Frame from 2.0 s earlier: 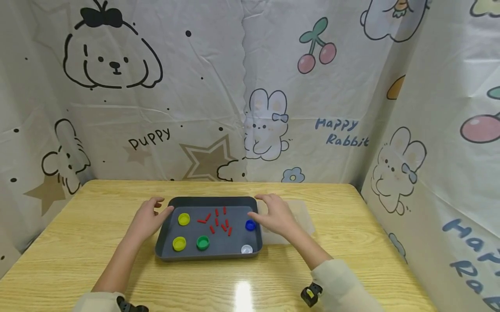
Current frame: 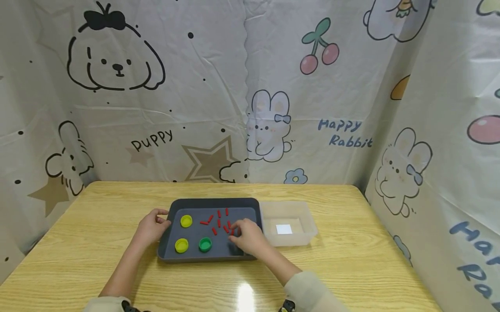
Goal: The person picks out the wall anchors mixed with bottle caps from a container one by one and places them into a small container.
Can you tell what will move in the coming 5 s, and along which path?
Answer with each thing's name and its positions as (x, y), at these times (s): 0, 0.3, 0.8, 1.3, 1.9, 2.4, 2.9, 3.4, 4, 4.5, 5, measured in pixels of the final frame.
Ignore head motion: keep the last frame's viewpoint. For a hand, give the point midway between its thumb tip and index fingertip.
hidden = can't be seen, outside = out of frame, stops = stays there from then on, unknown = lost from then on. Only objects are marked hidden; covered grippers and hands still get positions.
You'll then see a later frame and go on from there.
red wall anchor: (232, 232) (232, 231) (233, 232) (234, 231) (232, 230) (226, 227) (234, 217) (248, 213) (266, 211) (271, 214) (271, 222)
right hand: (230, 232) (230, 232) (231, 231) (234, 232) (231, 231) (228, 226) (234, 217) (248, 212) (266, 210) (270, 214) (272, 213)

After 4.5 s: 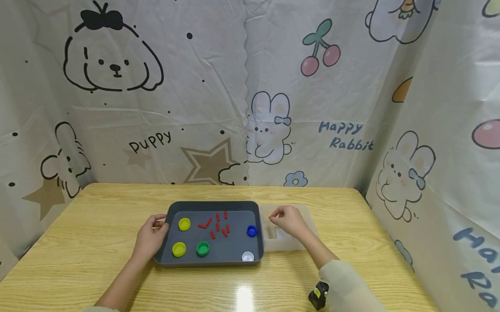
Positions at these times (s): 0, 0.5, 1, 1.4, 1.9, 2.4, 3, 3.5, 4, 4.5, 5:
right hand: (270, 217) (272, 216) (268, 211) (257, 211) (243, 215) (232, 221) (228, 228) stops

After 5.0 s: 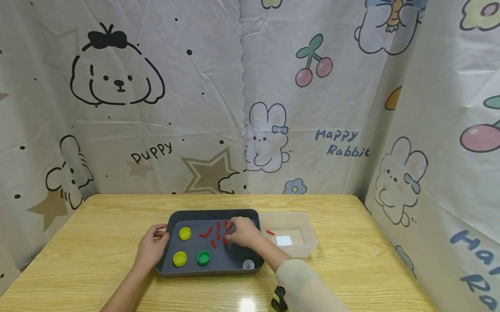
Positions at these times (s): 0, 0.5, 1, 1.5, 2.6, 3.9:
red wall anchor: (229, 231) (229, 227) (239, 221) (252, 218) (274, 222) (278, 234)
right hand: (226, 232) (228, 227) (238, 221) (250, 219) (272, 223) (277, 225)

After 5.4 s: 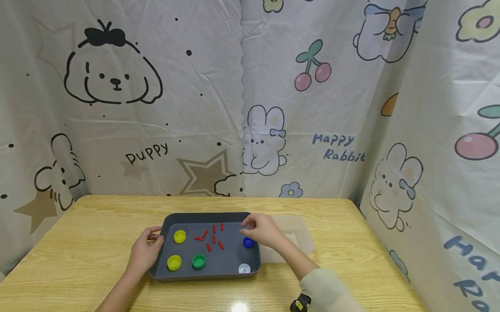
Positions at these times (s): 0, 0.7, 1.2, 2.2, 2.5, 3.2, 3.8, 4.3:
red wall anchor: (220, 245) (220, 245) (220, 246) (219, 246) (218, 245) (221, 238) (229, 232) (239, 229)
right hand: (241, 228) (224, 239) (221, 244) (222, 246) (222, 245) (225, 237) (233, 231) (243, 229)

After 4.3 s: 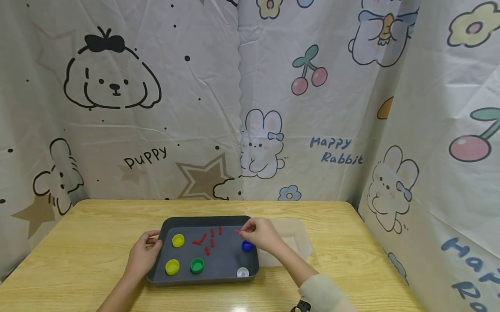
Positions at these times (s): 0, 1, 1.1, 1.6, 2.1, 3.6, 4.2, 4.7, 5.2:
red wall anchor: (237, 232) (257, 229) (258, 229) (265, 233) (268, 236) (270, 247) stops
right hand: (241, 232) (260, 229) (262, 230) (267, 234) (271, 236) (263, 230) (246, 228) (234, 232) (223, 239)

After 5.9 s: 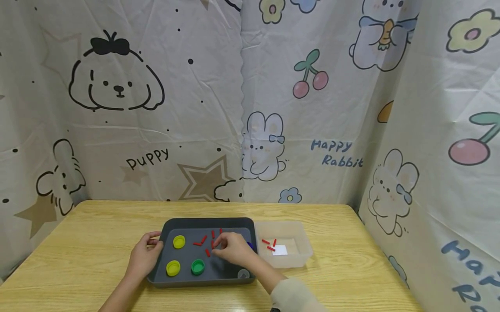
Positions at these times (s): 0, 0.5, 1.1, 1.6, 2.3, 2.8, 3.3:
red wall anchor: (208, 253) (208, 253) (208, 253) (207, 254) (208, 253) (213, 249) (217, 247)

